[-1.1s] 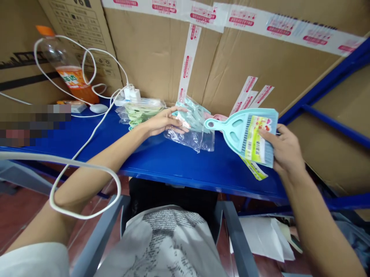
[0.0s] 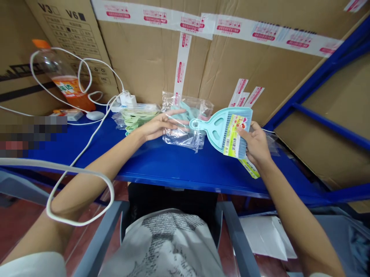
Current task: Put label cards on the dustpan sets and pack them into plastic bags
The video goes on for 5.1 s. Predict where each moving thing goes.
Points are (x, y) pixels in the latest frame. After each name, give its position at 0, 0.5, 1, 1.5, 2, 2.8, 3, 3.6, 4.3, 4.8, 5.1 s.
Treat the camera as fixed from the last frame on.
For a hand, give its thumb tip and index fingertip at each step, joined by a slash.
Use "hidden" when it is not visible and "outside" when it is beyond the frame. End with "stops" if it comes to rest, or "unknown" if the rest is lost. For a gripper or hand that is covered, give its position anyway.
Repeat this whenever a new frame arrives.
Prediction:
light blue dustpan and brush set: (225, 131) (200, 128) (196, 121) (197, 121) (196, 121) (196, 122) (194, 123) (191, 124) (191, 118) (192, 122) (192, 123)
yellow-green label card: (235, 136) (210, 132) (207, 123) (208, 120) (206, 121) (205, 122) (205, 122) (205, 125) (203, 119) (203, 124) (203, 125)
clear plastic bag: (185, 122) (178, 122) (177, 117) (178, 118) (182, 117) (191, 122) (191, 124) (193, 128) (201, 119) (198, 125) (199, 125)
left hand: (178, 129)/(187, 112) (182, 129)/(183, 115) (178, 117)/(176, 111) (178, 118)/(178, 110) (181, 123)/(177, 111) (178, 109)/(176, 116) (176, 112)/(175, 117) (173, 118)/(173, 118) (169, 114)/(171, 114) (171, 115)/(174, 118) (171, 115)/(174, 118)
right hand: (234, 127)/(241, 125) (210, 122)/(216, 119) (208, 114)/(212, 115) (205, 121)/(205, 112) (198, 127)/(202, 110) (197, 127)/(202, 110) unknown

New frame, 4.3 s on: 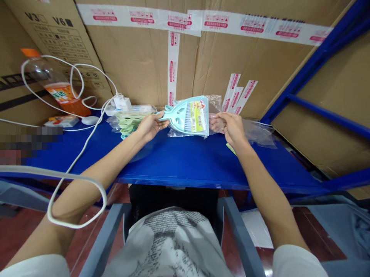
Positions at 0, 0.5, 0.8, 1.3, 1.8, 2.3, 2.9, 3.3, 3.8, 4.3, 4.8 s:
light blue dustpan and brush set: (186, 116) (187, 121) (188, 121) (186, 121) (187, 122) (186, 123) (186, 123) (186, 124) (187, 123) (186, 120) (185, 123)
yellow-green label card: (198, 117) (199, 121) (198, 122) (192, 121) (192, 122) (192, 124) (192, 124) (192, 126) (195, 124) (193, 121) (192, 124)
clear plastic bag: (195, 117) (194, 123) (194, 123) (195, 123) (194, 124) (194, 126) (192, 126) (191, 127) (191, 126) (195, 122) (192, 126)
right hand: (215, 115)/(215, 117) (204, 123)/(216, 108) (203, 129)/(213, 107) (206, 120)/(213, 110) (204, 125)/(209, 122) (204, 124)/(207, 121) (205, 122)/(203, 122) (202, 124)/(199, 121) (198, 124)/(194, 118) (208, 119)/(213, 104) (198, 128)/(204, 120)

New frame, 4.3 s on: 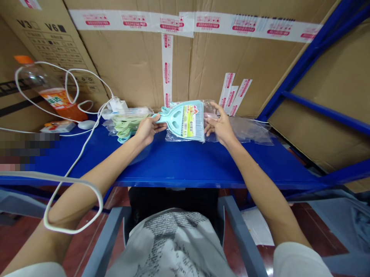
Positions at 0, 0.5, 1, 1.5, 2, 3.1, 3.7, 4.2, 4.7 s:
light blue dustpan and brush set: (182, 121) (182, 124) (183, 145) (176, 151) (173, 153) (182, 153) (182, 154) (182, 153) (181, 156)
yellow-green label card: (189, 122) (189, 125) (191, 145) (183, 147) (178, 148) (183, 146) (183, 147) (183, 147) (182, 151)
clear plastic bag: (191, 122) (189, 126) (189, 150) (181, 154) (175, 154) (181, 153) (182, 154) (181, 153) (180, 157)
left hand: (161, 115)/(163, 117) (161, 116)/(164, 118) (160, 141)/(164, 138) (175, 136)/(177, 127) (169, 138)/(170, 128) (163, 140)/(170, 141) (175, 144)/(176, 146) (173, 142)/(172, 136) (171, 145)/(167, 141)
right hand: (205, 118)/(208, 103) (194, 128)/(200, 120) (202, 144)/(195, 129) (193, 142)/(183, 136) (198, 148)/(192, 135) (208, 140)/(200, 143) (197, 143)/(184, 146) (195, 143)/(193, 141) (191, 151)/(200, 147)

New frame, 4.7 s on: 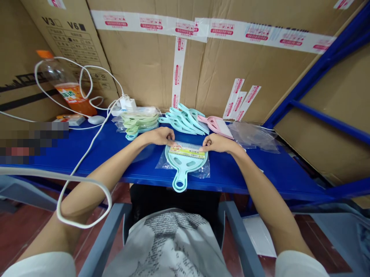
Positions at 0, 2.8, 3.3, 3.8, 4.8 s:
light blue dustpan and brush set: (186, 158) hidden (142, 115) (138, 119) (138, 119)
clear plastic bag: (184, 158) hidden (144, 113) (139, 119) (139, 119)
pink dustpan and brush set: (217, 125) (217, 125) (214, 120) (211, 114) (180, 155)
right hand: (196, 153)/(205, 150) (227, 122)/(223, 121) unknown

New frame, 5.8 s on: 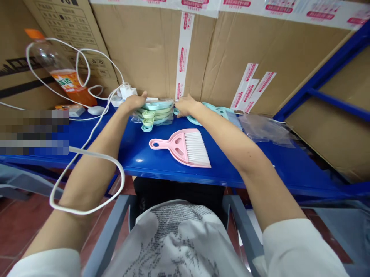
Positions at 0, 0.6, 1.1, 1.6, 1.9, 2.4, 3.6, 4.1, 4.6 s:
light blue dustpan and brush set: (157, 105) (168, 108) (170, 108) (171, 107) (170, 106) (169, 107) (171, 102) stops
clear plastic bag: (157, 103) (167, 106) (169, 106) (171, 105) (170, 105) (169, 106) (171, 100) stops
stack of bagged green dustpan sets: (156, 115) (165, 118) (167, 119) (167, 117) (167, 117) (166, 117) (169, 111) stops
left hand: (151, 92)/(143, 100) (158, 95)/(152, 103) (161, 96)/(159, 105) (154, 108)/(159, 104) (153, 106)/(157, 103) (149, 106)/(150, 102) (166, 92)/(169, 86) (191, 121)/(210, 107) (191, 112)/(203, 104)
right hand: (179, 118)/(177, 109) (174, 114)/(175, 104) (173, 125)/(170, 112) (175, 123)/(173, 115) (175, 122)/(174, 114) (170, 126)/(173, 115) (199, 106)/(200, 91) (203, 124)/(208, 105) (199, 123)/(205, 102)

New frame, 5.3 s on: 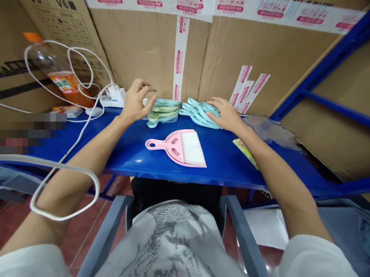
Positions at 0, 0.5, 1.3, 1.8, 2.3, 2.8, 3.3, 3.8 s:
yellow-green label card: hidden hidden (234, 129) (195, 146) (195, 148) (195, 148) (195, 151) (189, 148)
light blue dustpan and brush set: hidden (225, 119) (225, 119) (225, 119) (225, 119) (225, 119) (225, 120) (218, 123)
left hand: (158, 97)/(156, 94) (166, 155)/(187, 128) (168, 151)/(187, 128) (168, 151)/(187, 128) (173, 155)/(192, 128) (176, 168)/(202, 128) (186, 169)/(212, 132) (183, 169)/(199, 127)

